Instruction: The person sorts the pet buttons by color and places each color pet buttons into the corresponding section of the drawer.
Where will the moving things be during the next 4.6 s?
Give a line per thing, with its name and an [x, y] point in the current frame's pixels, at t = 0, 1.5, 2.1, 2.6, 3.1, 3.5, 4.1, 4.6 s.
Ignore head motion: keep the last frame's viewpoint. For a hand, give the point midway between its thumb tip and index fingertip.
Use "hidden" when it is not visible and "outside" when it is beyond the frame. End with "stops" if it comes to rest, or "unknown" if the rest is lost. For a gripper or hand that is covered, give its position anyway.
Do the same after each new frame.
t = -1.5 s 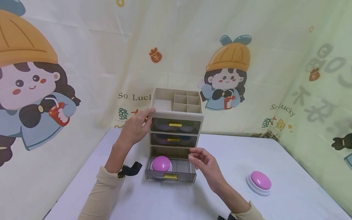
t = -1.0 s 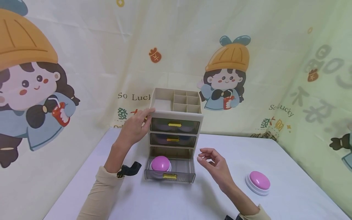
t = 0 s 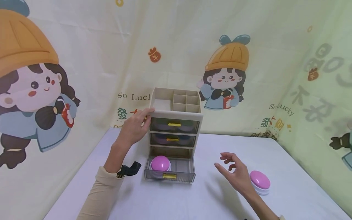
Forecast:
right hand: [219, 161] [234, 167] [248, 166] [253, 169] [255, 172] [258, 173] [259, 176] [259, 178]

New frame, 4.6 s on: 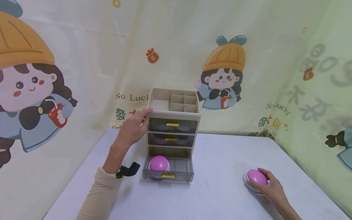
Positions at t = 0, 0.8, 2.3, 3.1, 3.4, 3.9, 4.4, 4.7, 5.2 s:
pink pet button with white base: [255, 180] [256, 178] [231, 168] [221, 163] [217, 162] [214, 160] [207, 158] [200, 157] [194, 158]
right hand: [256, 177] [258, 174] [231, 166] [220, 163] [216, 162] [213, 161] [206, 156] [199, 157] [191, 158]

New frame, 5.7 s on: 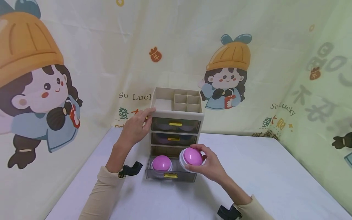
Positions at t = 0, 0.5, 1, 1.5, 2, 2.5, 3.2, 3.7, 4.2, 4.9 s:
pink pet button with white base: [191, 159] [188, 159] [184, 159] [182, 163] stops
right hand: [188, 158] [184, 158] [180, 159] [180, 160] [183, 158] [183, 159] [171, 183] [167, 195] [166, 192] [171, 180]

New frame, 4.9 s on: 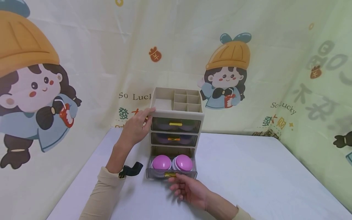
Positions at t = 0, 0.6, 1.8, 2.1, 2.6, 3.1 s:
translucent drawer with yellow handle: [172, 169] [172, 162] [173, 152] stops
right hand: [171, 180] [172, 170] [173, 156] [174, 156] [176, 164] [186, 186]

